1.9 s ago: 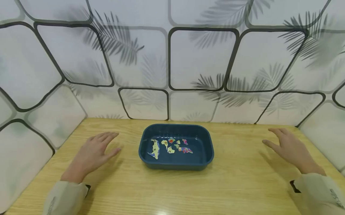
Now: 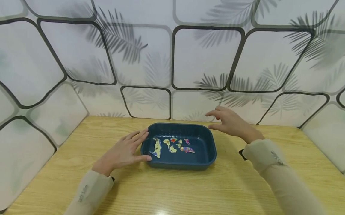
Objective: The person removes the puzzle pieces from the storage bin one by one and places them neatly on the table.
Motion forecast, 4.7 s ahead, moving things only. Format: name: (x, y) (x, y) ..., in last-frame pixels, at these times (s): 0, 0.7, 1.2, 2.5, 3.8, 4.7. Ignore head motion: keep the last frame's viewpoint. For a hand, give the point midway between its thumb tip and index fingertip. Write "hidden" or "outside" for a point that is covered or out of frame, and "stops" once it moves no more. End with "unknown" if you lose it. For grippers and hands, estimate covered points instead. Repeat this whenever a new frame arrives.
small pink puzzle piece: (187, 142) (187, 142) (187, 142) (188, 141) (189, 142) (196, 137)
right hand: (207, 122) (190, 131) (187, 136) (187, 142) (189, 143) (195, 136)

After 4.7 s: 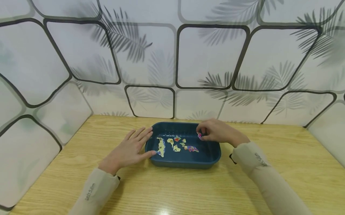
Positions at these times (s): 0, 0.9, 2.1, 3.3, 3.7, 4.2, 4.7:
small pink puzzle piece: (200, 136) (202, 137) (228, 131) (232, 139) stops
right hand: (199, 136) (200, 137) (227, 132) (230, 140) (230, 137) (218, 127) (202, 133)

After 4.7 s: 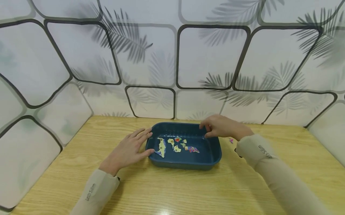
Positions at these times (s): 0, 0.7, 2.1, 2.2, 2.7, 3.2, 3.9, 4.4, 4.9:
right hand: (202, 133) (193, 144) (193, 149) (193, 149) (192, 147) (192, 150) (193, 149) (195, 150) (196, 146)

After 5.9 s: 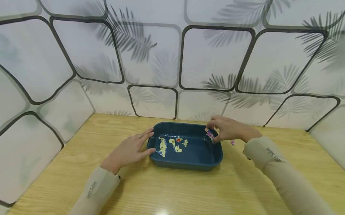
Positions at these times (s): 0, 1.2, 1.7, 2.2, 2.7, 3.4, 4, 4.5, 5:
long purple and pink puzzle piece: (210, 134) (236, 136) (238, 138) (240, 141) stops
right hand: (209, 136) (234, 138) unknown

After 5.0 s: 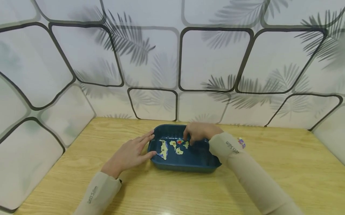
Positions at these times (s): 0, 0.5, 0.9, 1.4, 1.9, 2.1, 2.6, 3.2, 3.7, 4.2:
small green and yellow puzzle piece: (185, 146) (186, 147) (185, 146) (185, 147) (184, 147) (185, 147) (187, 141) (190, 134) (206, 132) (216, 132)
right hand: (187, 143) (188, 147) (184, 146) (183, 147) (184, 148) (185, 148) (183, 146) (191, 135) (206, 132) (216, 132)

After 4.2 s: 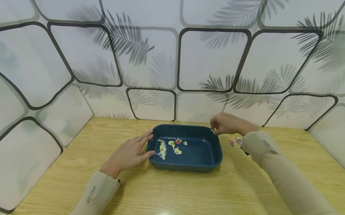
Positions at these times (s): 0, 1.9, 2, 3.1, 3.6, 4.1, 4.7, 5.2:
small green and yellow puzzle piece: (214, 131) (247, 143) stops

